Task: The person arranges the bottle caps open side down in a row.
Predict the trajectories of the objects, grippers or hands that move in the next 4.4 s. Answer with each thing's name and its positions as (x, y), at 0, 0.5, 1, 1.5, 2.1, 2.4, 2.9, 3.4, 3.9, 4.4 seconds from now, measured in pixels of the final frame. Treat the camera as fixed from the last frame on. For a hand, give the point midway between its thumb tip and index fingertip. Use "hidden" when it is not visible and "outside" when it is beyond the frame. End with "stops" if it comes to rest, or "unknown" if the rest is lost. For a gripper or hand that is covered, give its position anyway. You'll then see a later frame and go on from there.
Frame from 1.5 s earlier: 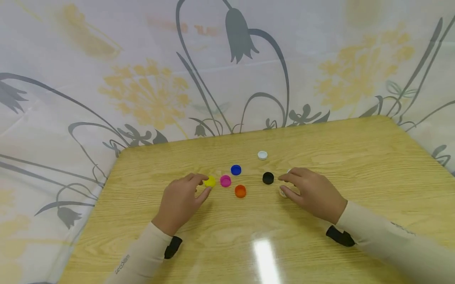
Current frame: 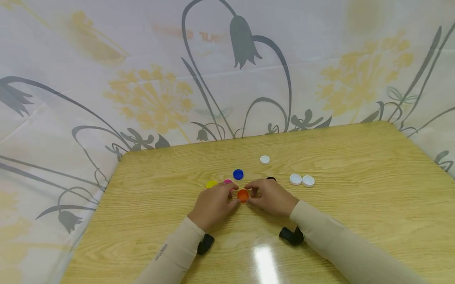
orange bottle cap: (243, 196) (242, 196) (242, 198) (241, 194) (240, 183) (239, 184) (239, 178) (240, 179) (239, 180) (231, 194)
left hand: (241, 195) (241, 196) (242, 198) (243, 195) (240, 184) (240, 185) (240, 183) (241, 181) (241, 181) (234, 196)
right hand: (248, 194) (246, 198) (245, 199) (244, 195) (243, 184) (242, 185) (243, 179) (244, 178) (242, 181) (234, 196)

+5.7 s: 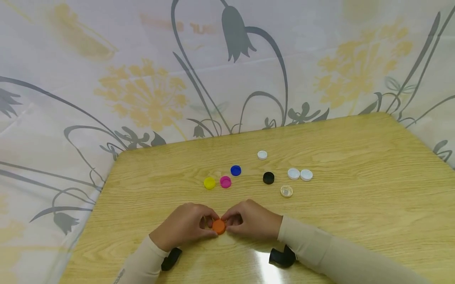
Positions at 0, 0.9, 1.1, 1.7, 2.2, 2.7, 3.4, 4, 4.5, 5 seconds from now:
yellow bottle cap: (210, 183) (210, 183) (210, 183) (209, 183) (209, 183) (209, 184) (207, 171) (207, 168) stops
left hand: (220, 228) (215, 205) (210, 193) (210, 184) (211, 186) (211, 185) (209, 174) (208, 170) (208, 167) (208, 166)
right hand: (226, 225) (227, 206) (224, 197) (214, 182) (213, 184) (215, 182) (212, 172) (212, 168) (211, 167) (212, 163)

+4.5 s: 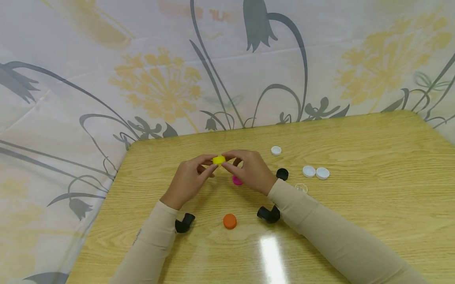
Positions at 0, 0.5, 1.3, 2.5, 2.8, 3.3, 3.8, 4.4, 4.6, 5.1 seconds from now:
yellow bottle cap: (218, 159) (220, 161) (229, 170) (244, 209) (245, 214) (245, 220) stops
left hand: (221, 162) (221, 160) (231, 173) (245, 214) (245, 217) (244, 223) (244, 224) (244, 223) (244, 218) (236, 188)
right hand: (224, 161) (225, 157) (233, 172) (248, 211) (249, 216) (250, 222) (250, 224) (250, 223) (252, 218) (248, 185)

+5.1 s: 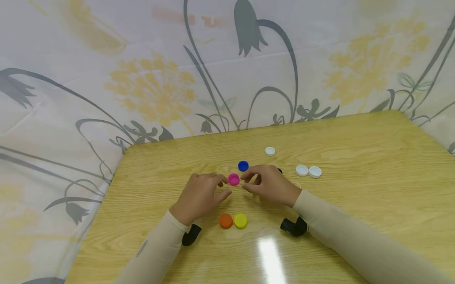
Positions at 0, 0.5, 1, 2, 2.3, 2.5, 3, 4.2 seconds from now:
pink bottle cap: (234, 179) (234, 179) (234, 179) (234, 178) (234, 171) (233, 169) (233, 166) (238, 170)
left hand: (231, 188) (231, 180) (232, 180) (235, 179) (235, 174) (235, 172) (234, 168) (241, 174)
right hand: (243, 184) (237, 178) (235, 179) (235, 178) (235, 171) (235, 170) (236, 165) (239, 168)

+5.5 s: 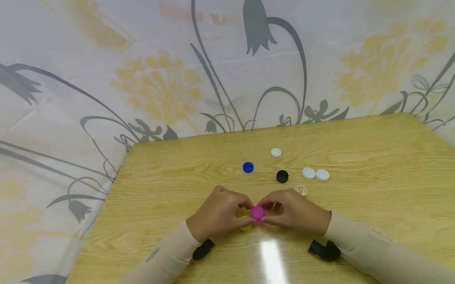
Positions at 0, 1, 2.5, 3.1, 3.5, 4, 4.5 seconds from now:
pink bottle cap: (257, 213) (259, 222) stops
left hand: (257, 217) (258, 223) (245, 184) (245, 169) (247, 171) (247, 176) (246, 178)
right hand: (259, 216) (261, 224) (262, 188) (251, 168) (250, 171) stops

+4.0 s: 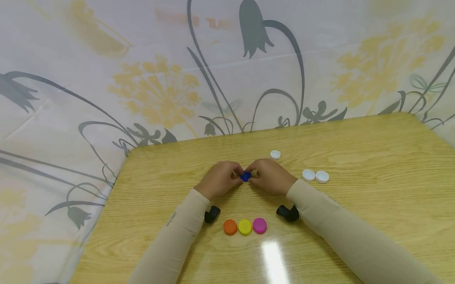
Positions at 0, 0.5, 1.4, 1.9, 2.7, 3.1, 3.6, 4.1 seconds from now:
blue bottle cap: (245, 176) (246, 177) (246, 164) (244, 158) (246, 160) (245, 160) (255, 170) (266, 184)
left hand: (246, 178) (245, 181) (245, 170) (244, 160) (248, 161) (247, 161) (257, 172) (266, 187)
right hand: (247, 177) (248, 177) (247, 164) (247, 159) (250, 156) (247, 160) (258, 172) (267, 187)

